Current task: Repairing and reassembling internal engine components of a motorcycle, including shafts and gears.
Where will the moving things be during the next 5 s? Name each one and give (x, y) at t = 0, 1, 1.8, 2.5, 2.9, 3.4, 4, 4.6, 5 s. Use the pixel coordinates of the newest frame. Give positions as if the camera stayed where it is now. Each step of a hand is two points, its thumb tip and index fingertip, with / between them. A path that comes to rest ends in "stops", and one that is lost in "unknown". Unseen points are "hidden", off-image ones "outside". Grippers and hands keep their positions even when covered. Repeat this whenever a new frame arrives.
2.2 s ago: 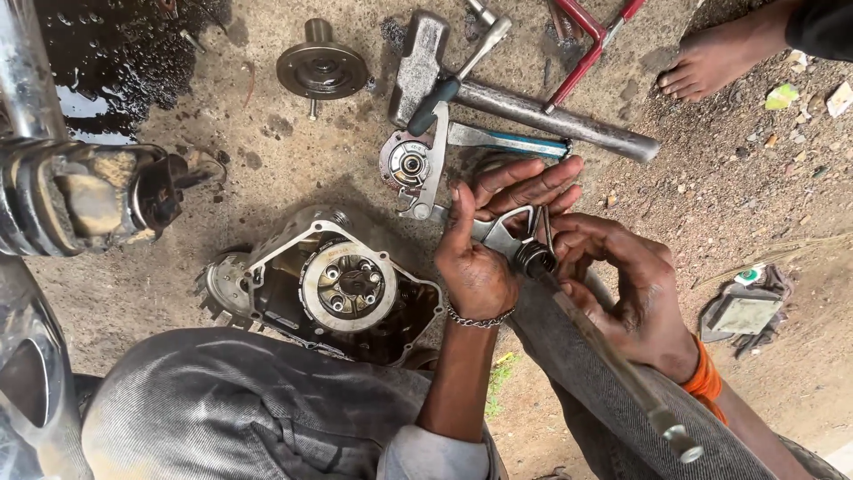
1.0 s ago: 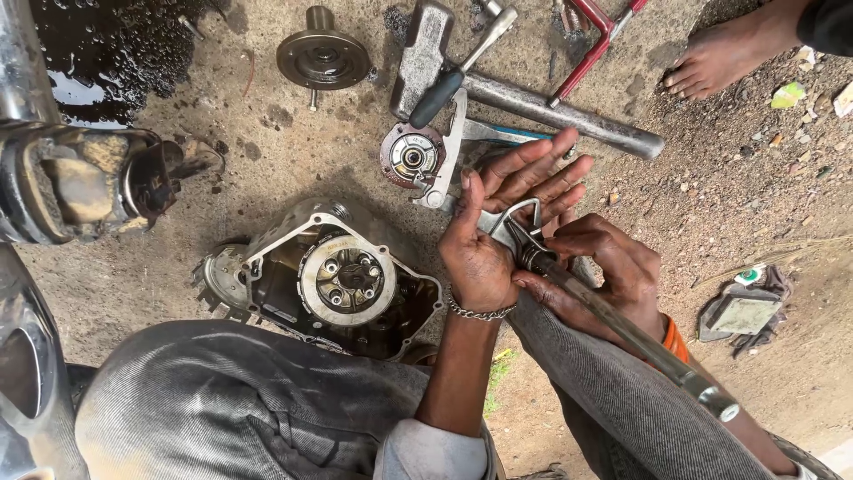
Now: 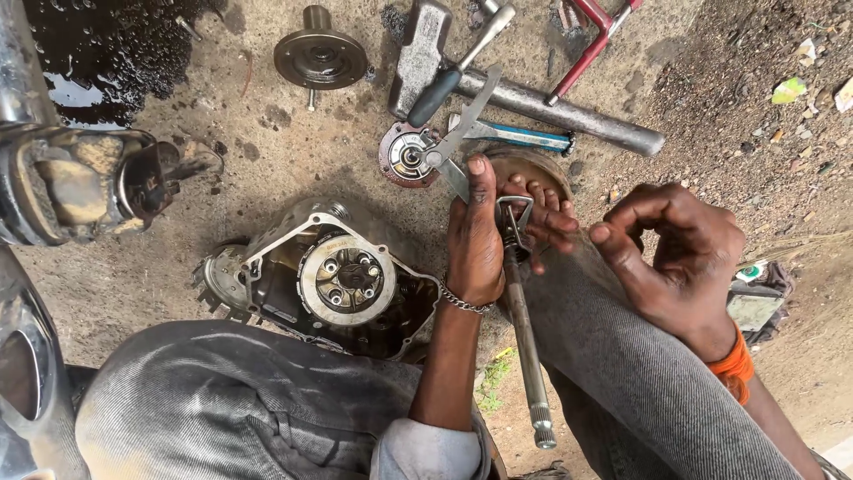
gear shift shaft with lever arm and spring: (510, 256) (531, 271) (536, 237) (513, 192) (539, 160) (538, 168) (522, 213) (520, 237) (526, 245)
left hand: (468, 164)/(522, 194) (509, 172)/(544, 177) (479, 155)/(583, 145) (432, 162)/(475, 162) (445, 160)/(490, 167) (453, 159)/(509, 158) (416, 167)/(484, 160) (444, 167)/(536, 169) (486, 164)/(482, 147)
right hand: (607, 236)/(621, 238) (561, 235)/(545, 213) (587, 243)/(605, 193) (542, 214)/(573, 188) (515, 211)/(532, 160) (516, 215)/(536, 170) (513, 229)/(512, 214) (491, 249)/(512, 214) (499, 255)/(520, 235)

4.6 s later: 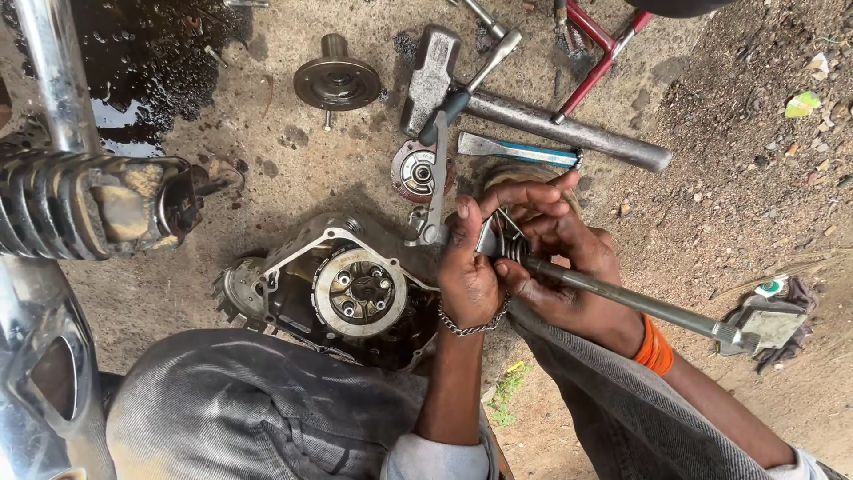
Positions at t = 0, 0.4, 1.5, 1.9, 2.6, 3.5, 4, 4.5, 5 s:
gear shift shaft with lever arm and spring: (529, 264) (535, 272) (508, 274) (511, 286) (514, 306) (543, 319) (549, 308) (531, 271) (485, 263)
left hand: (453, 197)/(546, 198) (495, 196)/(492, 177) (433, 176)/(438, 213) (422, 190)/(432, 242) (413, 247)/(426, 274) (322, 220)/(409, 268) (327, 221)/(413, 267) (344, 213)/(408, 250) (362, 205)/(437, 191)
right hand: (501, 273)/(523, 239) (509, 278)/(530, 259) (490, 291)/(513, 260) (492, 304)/(525, 277) (491, 326)/(530, 295) (533, 321)/(547, 332) (541, 303)/(576, 285) (515, 308)/(507, 272) (481, 249)/(454, 290)

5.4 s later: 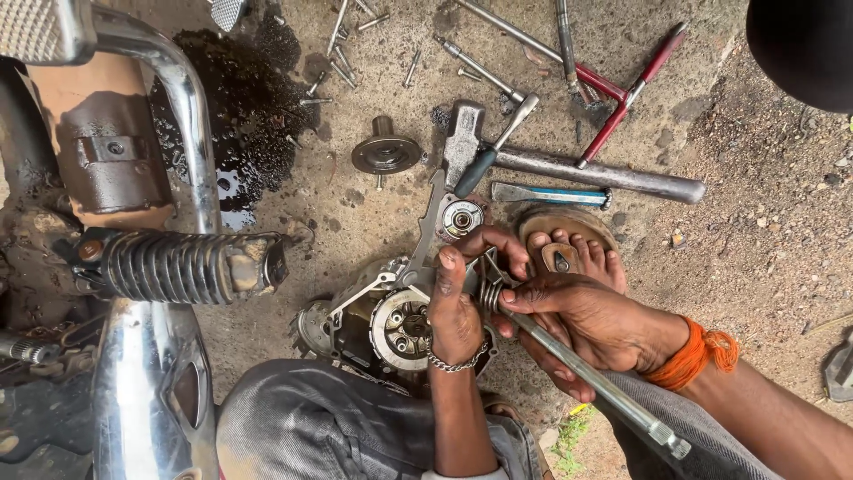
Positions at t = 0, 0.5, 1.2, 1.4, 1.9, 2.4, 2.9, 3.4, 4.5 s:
gear shift shaft with lever arm and spring: (507, 308) (497, 314) (530, 320) (543, 312) (558, 338) (532, 306) (459, 161) (447, 166) hidden
left hand: (445, 253)/(512, 253) (438, 245)/(487, 223) (491, 253)/(489, 286) (525, 247)/(513, 297) (543, 250)/(522, 304) (445, 185)/(494, 196) (370, 89)/(418, 89) (346, 108)/(392, 90) outside
right hand: (508, 288)/(505, 325) (510, 307)/(538, 324) (518, 294)/(519, 266) (542, 278)/(531, 254) (559, 273)/(557, 249) (588, 265)/(590, 216) (575, 285)/(571, 272) (583, 282)/(577, 265) (537, 289)/(536, 282)

